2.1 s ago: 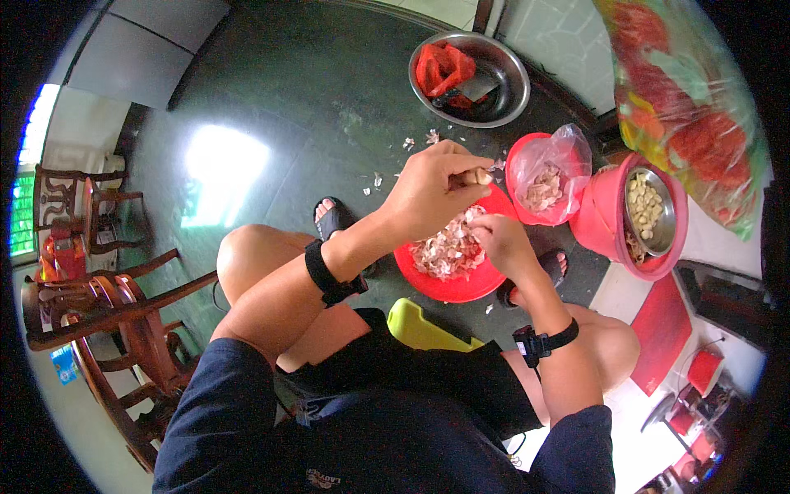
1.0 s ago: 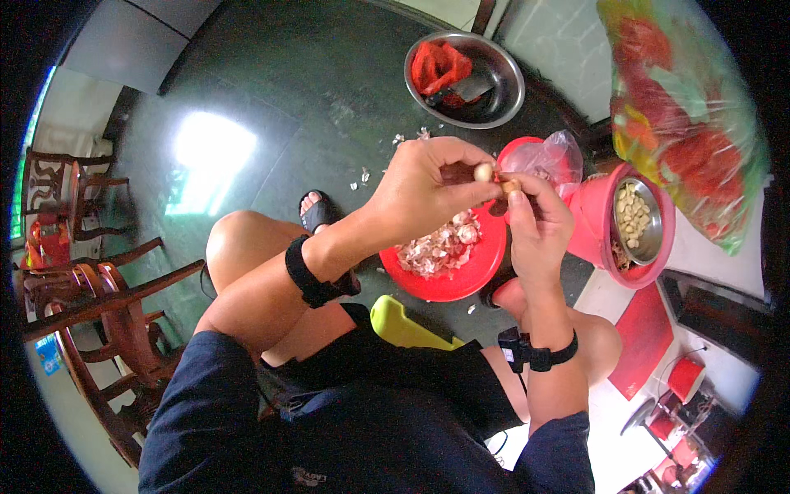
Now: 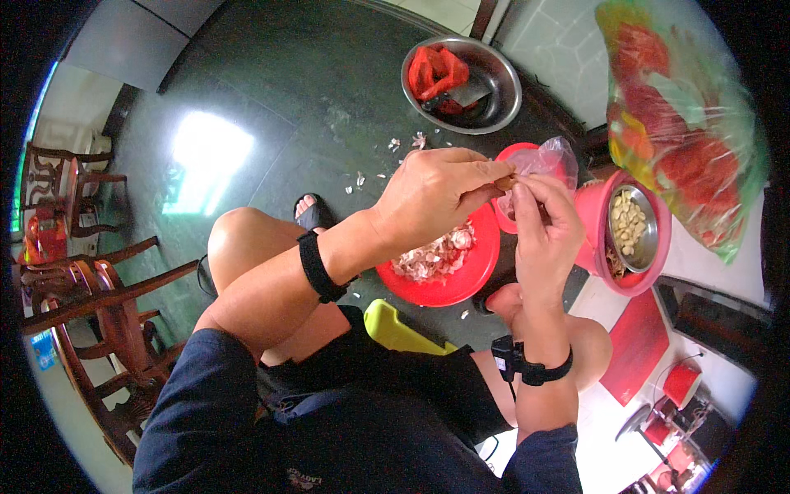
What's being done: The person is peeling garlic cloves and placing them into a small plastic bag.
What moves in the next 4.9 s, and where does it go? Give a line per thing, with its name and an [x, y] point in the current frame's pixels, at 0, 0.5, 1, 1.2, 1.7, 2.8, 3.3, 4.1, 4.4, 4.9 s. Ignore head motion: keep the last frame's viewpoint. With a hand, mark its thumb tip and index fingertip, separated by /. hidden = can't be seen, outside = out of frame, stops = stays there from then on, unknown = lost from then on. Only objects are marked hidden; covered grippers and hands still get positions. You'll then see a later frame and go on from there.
garlic clove: [506, 182] [505, 187] [505, 184] [510, 172] [508, 169] [506, 166] [500, 167] [508, 163] [512, 173] [514, 185]
left hand: [491, 191]/[511, 166] [491, 191]/[508, 172] [496, 188]/[509, 167] [509, 176]/[514, 181] [498, 176]/[513, 157] [509, 179]/[524, 154] [505, 172]/[519, 146] [506, 161]/[519, 158] [507, 181]/[519, 169] [503, 189]/[519, 168]
right hand: [522, 188]/[520, 182] [517, 193]/[514, 184] [516, 186]/[512, 184] [522, 184]/[518, 185] [524, 185]/[522, 170] [523, 181]/[521, 178] [519, 185]/[519, 173] [526, 198]/[528, 192] [532, 199]/[537, 186] [523, 197]/[529, 184]

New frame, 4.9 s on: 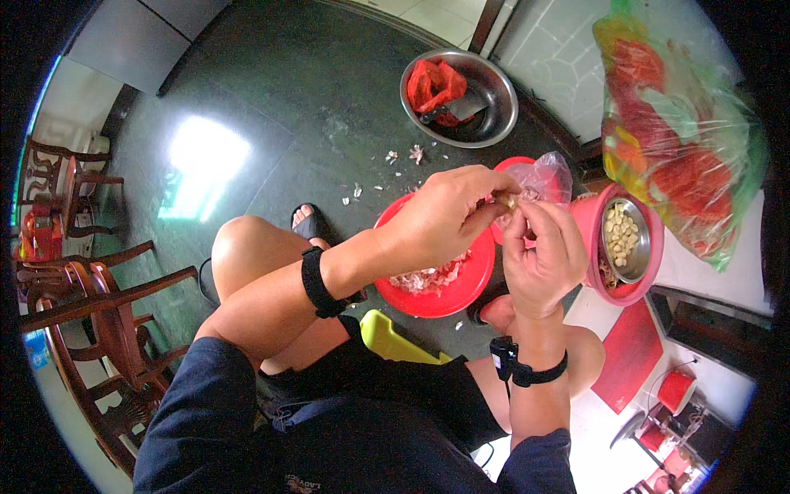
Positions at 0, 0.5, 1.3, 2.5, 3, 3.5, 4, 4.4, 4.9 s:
garlic clove: [510, 201] [508, 181] [503, 194] [495, 201] [492, 206] [490, 223] [488, 182] [489, 183] [494, 191]
left hand: [499, 205]/[514, 185] [507, 183]/[516, 178] [501, 200]/[512, 181] [491, 211]/[497, 195] [488, 215]/[488, 201] [487, 228]/[489, 221] [488, 188]/[496, 179] [486, 183]/[493, 176] [484, 199]/[488, 182]
right hand: [518, 212]/[524, 200] [534, 212]/[532, 208] [520, 207]/[523, 192] [522, 215]/[524, 203] [509, 217]/[510, 206] [510, 215]/[513, 211] [476, 219]/[502, 195] [492, 203]/[501, 196] [506, 204]/[507, 201]

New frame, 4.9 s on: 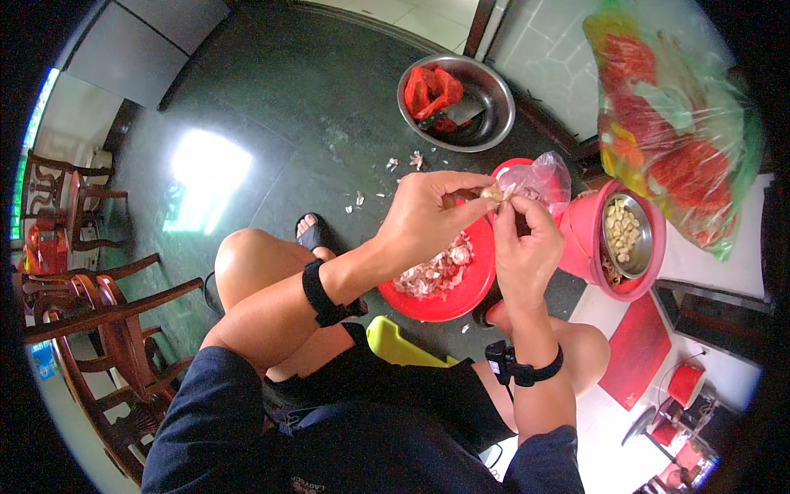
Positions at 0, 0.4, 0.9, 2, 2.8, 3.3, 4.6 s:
garlic clove: [492, 194] [492, 198] [500, 204] [463, 205] hidden hidden hidden
left hand: [482, 202]/[486, 186] [489, 200]/[494, 184] [495, 203]/[500, 202] [462, 191]/[468, 203] [482, 232]/[499, 214] [496, 227]/[514, 205] [475, 217]/[494, 188]
right hand: [504, 206]/[506, 203] [506, 208]/[506, 208] [509, 208]/[511, 202] [487, 234]/[485, 213] [622, 217]/[607, 204] [501, 225]/[504, 219] [497, 216]/[500, 207]

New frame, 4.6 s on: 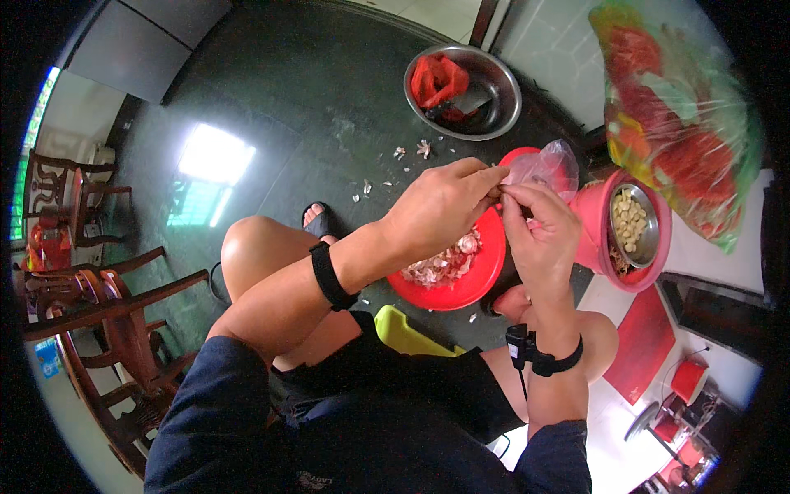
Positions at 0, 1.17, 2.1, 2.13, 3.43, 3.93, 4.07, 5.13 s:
garlic clove: hidden [504, 173] [505, 190] [504, 190] [502, 192] [496, 190] [497, 190] [508, 193]
left hand: [486, 201]/[505, 172] [508, 180]/[522, 157] [497, 195]/[503, 178] [497, 195]/[503, 179] [498, 197]/[505, 174] [492, 196]/[498, 177] [494, 195]/[498, 175] [501, 203]/[515, 177]
right hand: [508, 199]/[511, 190] [524, 199]/[523, 197] [515, 195]/[520, 185] [515, 195]/[520, 185] [516, 202]/[522, 193] [513, 198]/[517, 189] [515, 198]/[516, 189] [524, 193]/[523, 191]

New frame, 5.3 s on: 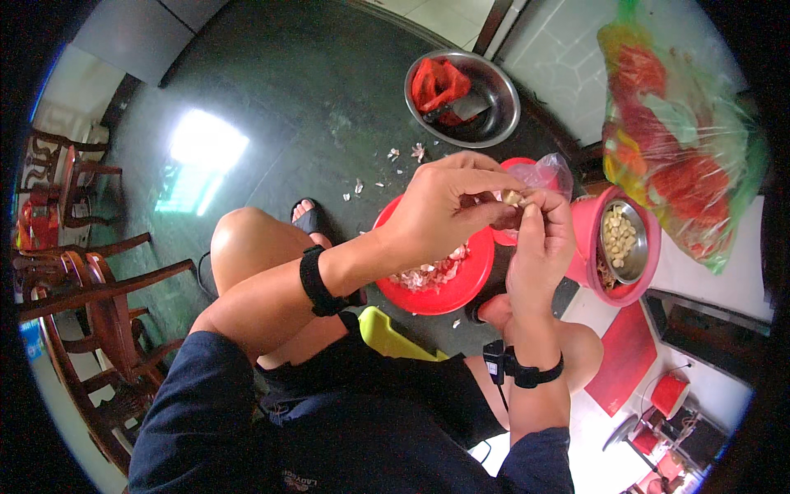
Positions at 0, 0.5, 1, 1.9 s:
garlic clove: [511, 198] [502, 199] [496, 203] [494, 195]

